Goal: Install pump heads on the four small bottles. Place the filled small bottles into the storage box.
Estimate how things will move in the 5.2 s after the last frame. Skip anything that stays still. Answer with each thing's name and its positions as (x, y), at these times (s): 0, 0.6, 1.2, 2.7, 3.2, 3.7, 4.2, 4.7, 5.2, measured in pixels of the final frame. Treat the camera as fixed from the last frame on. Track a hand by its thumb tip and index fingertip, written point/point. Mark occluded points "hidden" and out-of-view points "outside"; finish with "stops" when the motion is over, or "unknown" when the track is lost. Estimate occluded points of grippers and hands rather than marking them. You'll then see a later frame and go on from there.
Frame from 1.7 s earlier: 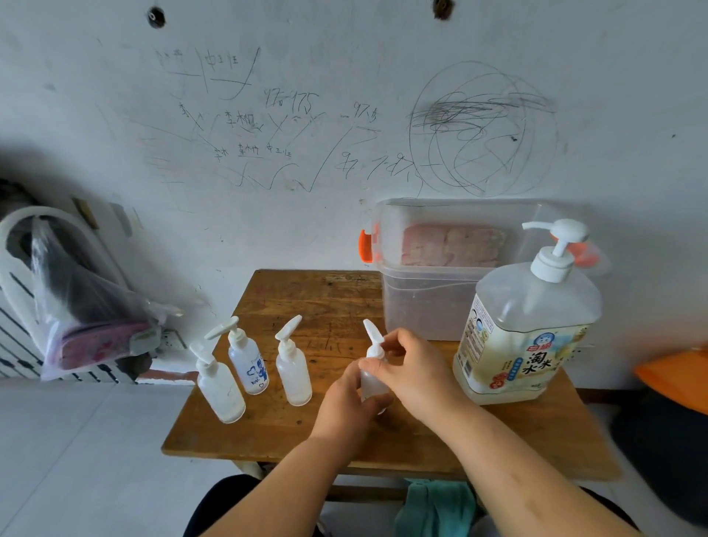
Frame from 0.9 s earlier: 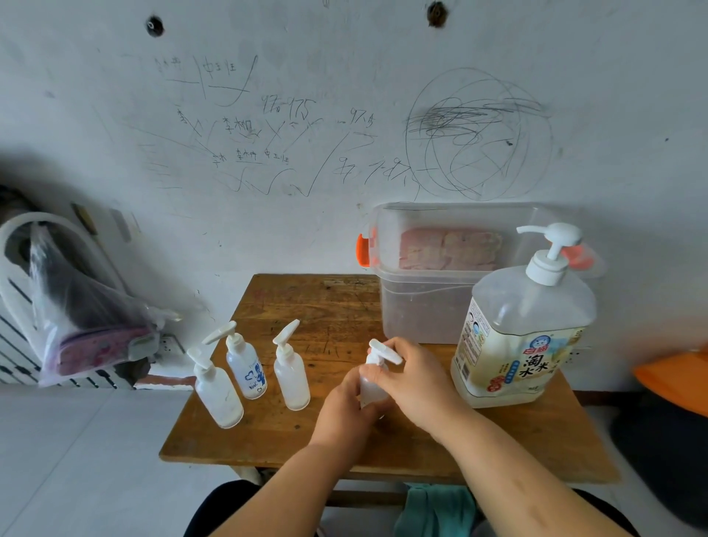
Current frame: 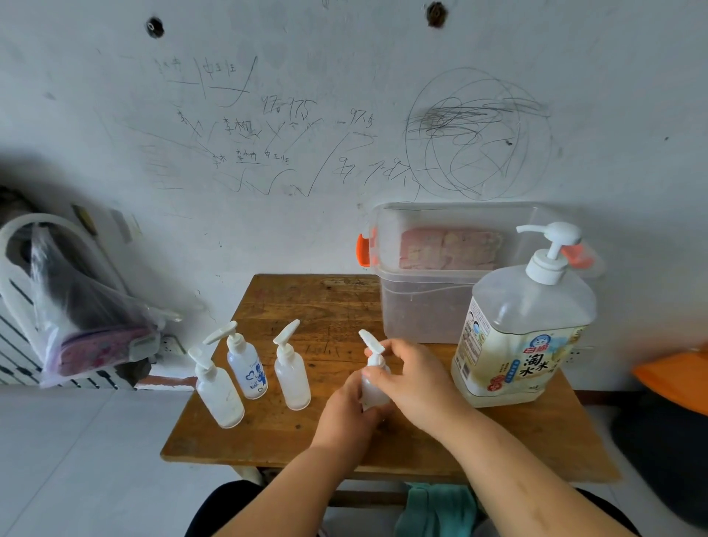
large pump bottle with yellow label: (521, 333) (521, 333) (521, 333) (515, 317) (466, 188) (436, 206) (419, 258) (418, 258) (421, 244)
left hand: (388, 407)/(376, 368) (388, 408)/(376, 372) (386, 410)/(373, 371) (426, 310)/(408, 267) (390, 246)/(379, 217) (346, 239)/(341, 216) (321, 252)/(314, 234) (318, 261)/(307, 242) (300, 320)/(286, 316)
right hand: (362, 364)/(370, 342) (361, 367)/(370, 335) (365, 365)/(372, 338) (544, 189)/(537, 166) outside (448, 76)/(448, 55) (426, 171)/(426, 149) (403, 176)/(422, 151) (357, 346)/(376, 338)

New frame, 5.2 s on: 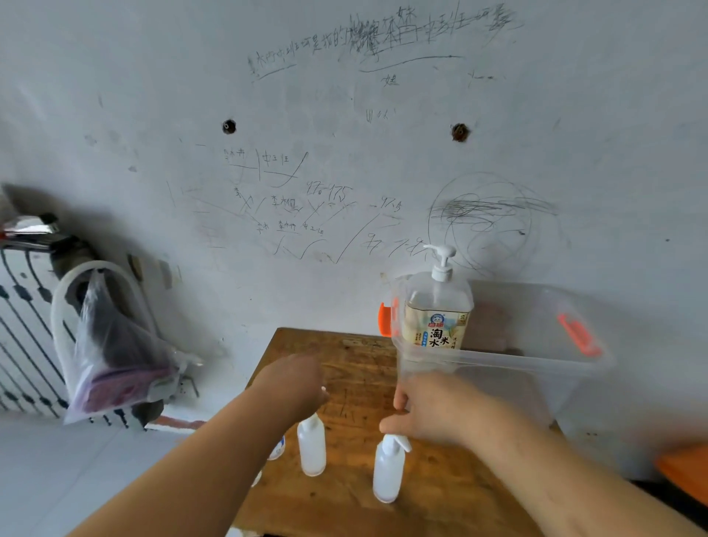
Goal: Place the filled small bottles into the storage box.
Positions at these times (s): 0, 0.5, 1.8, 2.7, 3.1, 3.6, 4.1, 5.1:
small plain white pump bottle: (388, 469) (411, 441) (453, 373) stops
small plain white pump bottle: (312, 443) (339, 394) (430, 361) (421, 372) (421, 372) (421, 372) (421, 372) hidden
small pump bottle with blue print: (277, 446) (277, 446) (277, 446) (277, 446) (277, 446) (274, 428) (399, 333) (482, 364)
small plain white pump bottle: (257, 478) (257, 478) (257, 478) (257, 478) (257, 478) (243, 454) (337, 356) (444, 359)
left hand: (326, 388)/(313, 382) (333, 347)/(330, 346) (424, 325)/(437, 325) (341, 301)/(343, 287) (255, 382)/(233, 379) (258, 406)/(251, 397) (338, 300)/(324, 309) (442, 315)/(435, 310)
right hand: (380, 423)/(397, 414) (416, 389)/(416, 395) (458, 333)/(457, 331) (384, 313)/(380, 314) (266, 384)/(257, 365) (288, 388)/(282, 391) (423, 285)/(423, 297) (478, 334)/(481, 327)

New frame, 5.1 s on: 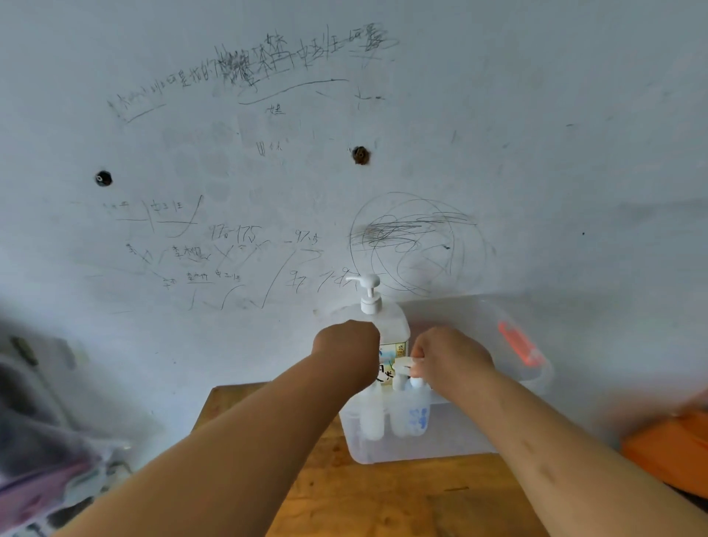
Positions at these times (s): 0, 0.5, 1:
small pump bottle with blue print: (417, 406) (406, 426) (405, 425)
small plain white pump bottle: (372, 412) (372, 428) (370, 428)
left hand: (370, 355)/(364, 350) (365, 384)/(362, 366) (369, 372)/(368, 360)
right hand: (410, 370)/(414, 360) (405, 383)/(406, 373) (398, 378)/(404, 377)

